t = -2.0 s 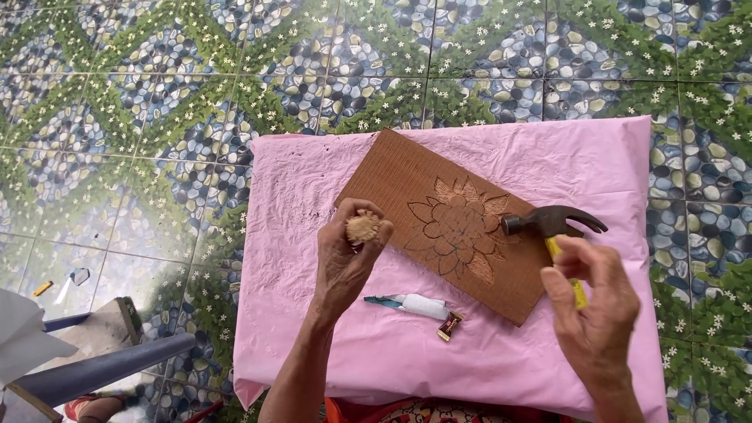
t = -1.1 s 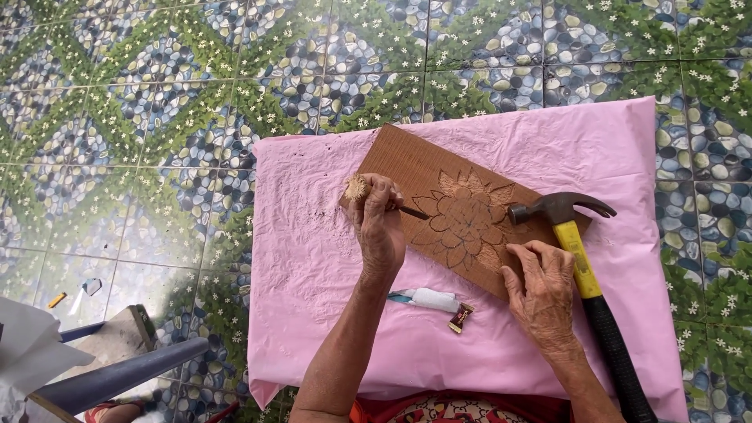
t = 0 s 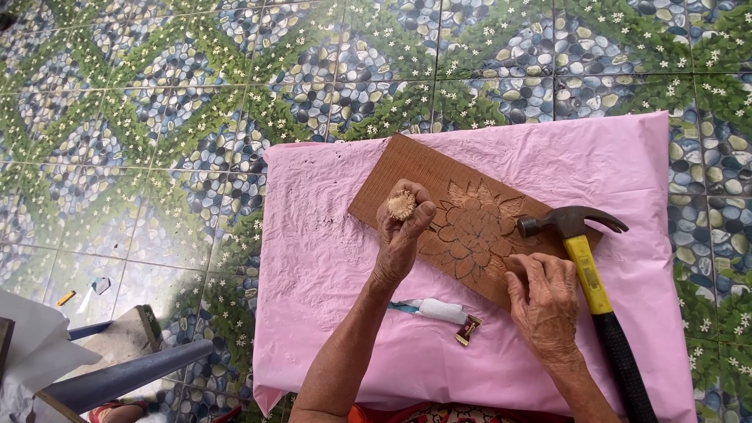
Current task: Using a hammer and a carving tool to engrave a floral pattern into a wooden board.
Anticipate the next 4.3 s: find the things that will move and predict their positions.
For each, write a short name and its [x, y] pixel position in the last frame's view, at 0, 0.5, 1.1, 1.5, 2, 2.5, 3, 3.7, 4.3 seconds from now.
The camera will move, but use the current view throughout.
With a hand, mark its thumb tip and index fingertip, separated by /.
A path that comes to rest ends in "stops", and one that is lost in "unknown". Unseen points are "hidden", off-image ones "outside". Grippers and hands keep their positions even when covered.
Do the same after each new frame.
carving chisel with wooden handle: [410, 213] [465, 225] [497, 216] [472, 230] [504, 262] [518, 248] [516, 245] [504, 239] [509, 231]
left hand: [433, 206]/[428, 206] [492, 229]/[478, 213] [440, 280]/[436, 254] [440, 286]/[437, 257] [440, 234]/[446, 227] [456, 224]/[452, 229] [461, 292]/[447, 262] [456, 291]/[445, 259] [438, 281]/[445, 256]
right hand: [508, 271]/[514, 256] [456, 246]/[458, 231] [447, 223]/[449, 219] [431, 228]/[431, 224] [449, 248]/[445, 238] [471, 244]/[461, 213] [469, 231]/[452, 214] [453, 226]/[452, 216] [456, 228]/[453, 222]

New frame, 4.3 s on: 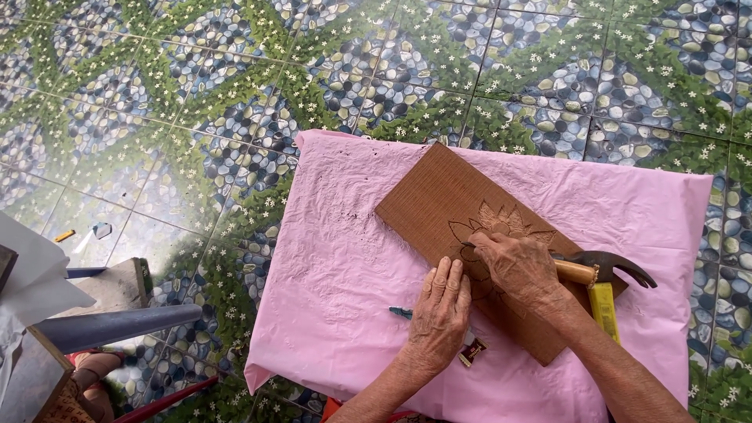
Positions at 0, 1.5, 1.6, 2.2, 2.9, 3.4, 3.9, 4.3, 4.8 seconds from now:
carving chisel with wooden handle: [532, 262] [518, 267] [518, 267] [518, 266] [516, 268] [522, 273] [527, 277] [522, 275] [514, 273]
left hand: [455, 298]/[466, 274] [446, 309]/[460, 280] stops
right hand: [479, 249]/[477, 242] [466, 248]/[474, 247] [466, 248]/[473, 246] [465, 248]/[472, 246] [476, 250]/[473, 255] [482, 254]/[478, 258] [488, 258]/[483, 261] [482, 255]/[480, 263] [472, 249]/[471, 255]

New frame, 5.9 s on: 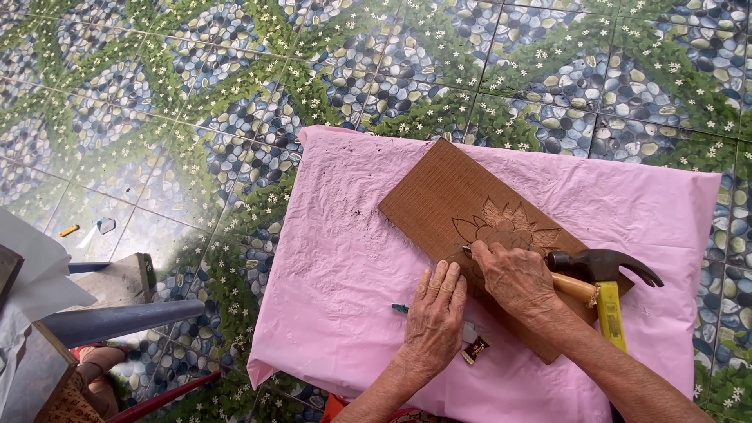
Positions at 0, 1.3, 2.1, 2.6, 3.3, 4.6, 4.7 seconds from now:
carving chisel with wooden handle: [531, 273] [519, 262] [539, 259] [539, 260] [539, 251] [531, 235] [529, 235]
left hand: [447, 310]/[463, 277] [449, 310]/[463, 276] [449, 307]/[464, 277] [449, 285]/[453, 265] [448, 286]/[456, 258] [436, 268]/[442, 264] [435, 269]/[441, 264]
right hand: [491, 254]/[487, 257] [477, 243]/[475, 250] [490, 247]/[490, 249] [483, 244]/[493, 243] [493, 233]/[493, 247] [480, 242]/[483, 242] [478, 244]/[482, 243]

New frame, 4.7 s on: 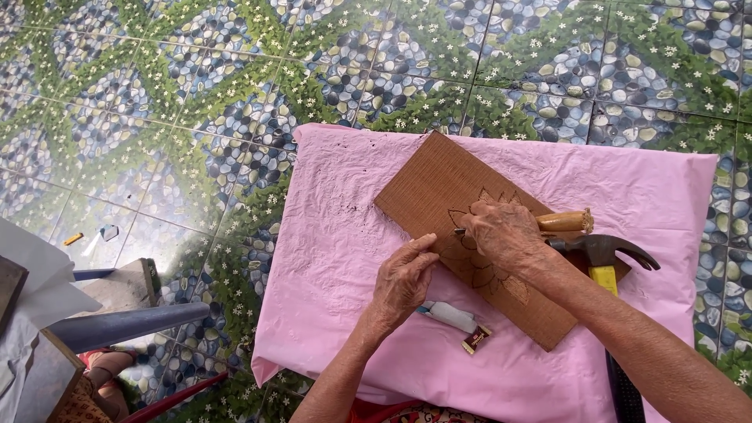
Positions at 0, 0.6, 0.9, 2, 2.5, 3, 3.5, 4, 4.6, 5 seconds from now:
carving chisel with wooden handle: [525, 224] [521, 232] [520, 233] [519, 240] [524, 244] [531, 254] [531, 262] [527, 263] [517, 257] [514, 251]
right hand: [475, 235]/[478, 234] [468, 231]/[477, 236] [467, 231]/[474, 235] [471, 234]/[470, 237] [475, 236]/[475, 240] [480, 243]/[480, 248] [481, 246]/[482, 248] [473, 247]/[478, 249] [466, 240]/[469, 244] [464, 235]/[467, 239]

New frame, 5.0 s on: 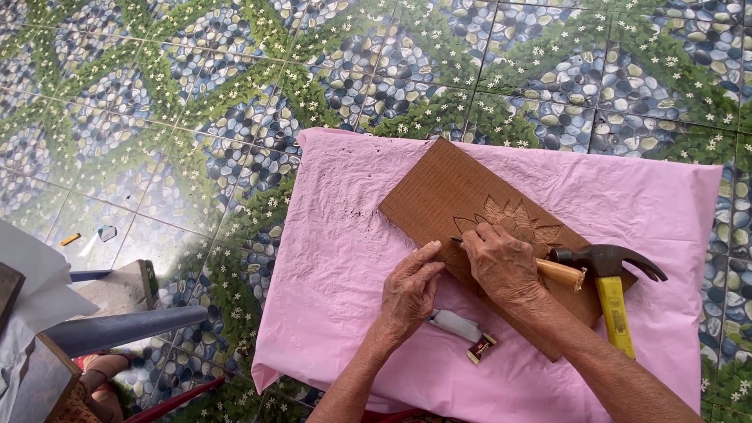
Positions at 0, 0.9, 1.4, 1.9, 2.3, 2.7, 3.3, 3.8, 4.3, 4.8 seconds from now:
claw hammer with yellow and black handle: [620, 341] [620, 341] [620, 341] [620, 341] [620, 341] [620, 341] [620, 341] [620, 341] [630, 356] [585, 355]
carving chisel with wooden handle: [519, 260] [538, 262] [523, 258] [534, 267] [554, 308] [547, 344] [554, 364] [412, 206] [415, 205] [436, 202]
left hand: [437, 271]/[444, 265] [438, 272]/[444, 266] [438, 271]/[444, 265] [437, 271]/[444, 266] [436, 272]/[444, 264] [506, 327]/[532, 308] [571, 393]/[591, 403] [381, 193]/[404, 176] [374, 182]/[401, 181] [413, 179]/[427, 180]
right hand: [469, 243]/[472, 246] [485, 246]/[488, 248] [471, 243]/[474, 245] [480, 251]/[484, 253] [504, 280]/[505, 269] [510, 315]/[519, 283] [545, 312]/[540, 295] [610, 343]/[644, 327] [606, 350]/[622, 340] [566, 342]/[568, 330]

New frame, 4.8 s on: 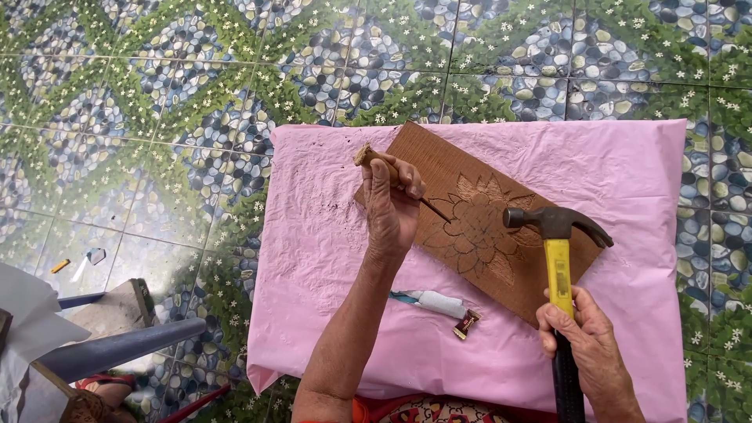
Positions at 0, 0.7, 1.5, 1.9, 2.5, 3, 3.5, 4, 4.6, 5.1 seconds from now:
claw hammer with yellow and black handle: [562, 317] [556, 314] [556, 315] [555, 315] [576, 305] [584, 277] [590, 271] [593, 271] [587, 273] [585, 273]
carving chisel with wooden handle: [402, 184] [407, 177] [424, 185] [426, 185] [433, 192] [447, 203] [449, 204] [443, 199] [439, 198] [432, 199]
left hand: [376, 164]/[391, 164] [392, 153]/[414, 166] [439, 160]/[439, 173] [444, 161]/[439, 176] [462, 166]/[452, 183] [481, 180]/[451, 207] [484, 184]/[466, 208] [479, 179]/[464, 196] [472, 180]/[471, 178] [462, 182]/[460, 177]
right hand: [547, 309]/[549, 297] [540, 306]/[541, 301] [539, 306]/[541, 302] [540, 306]/[541, 302] [556, 288]/[560, 275] [552, 275]/[572, 228] [564, 266]/[572, 221] [565, 266]/[578, 218] [564, 264]/[570, 219] [557, 263]/[561, 221]

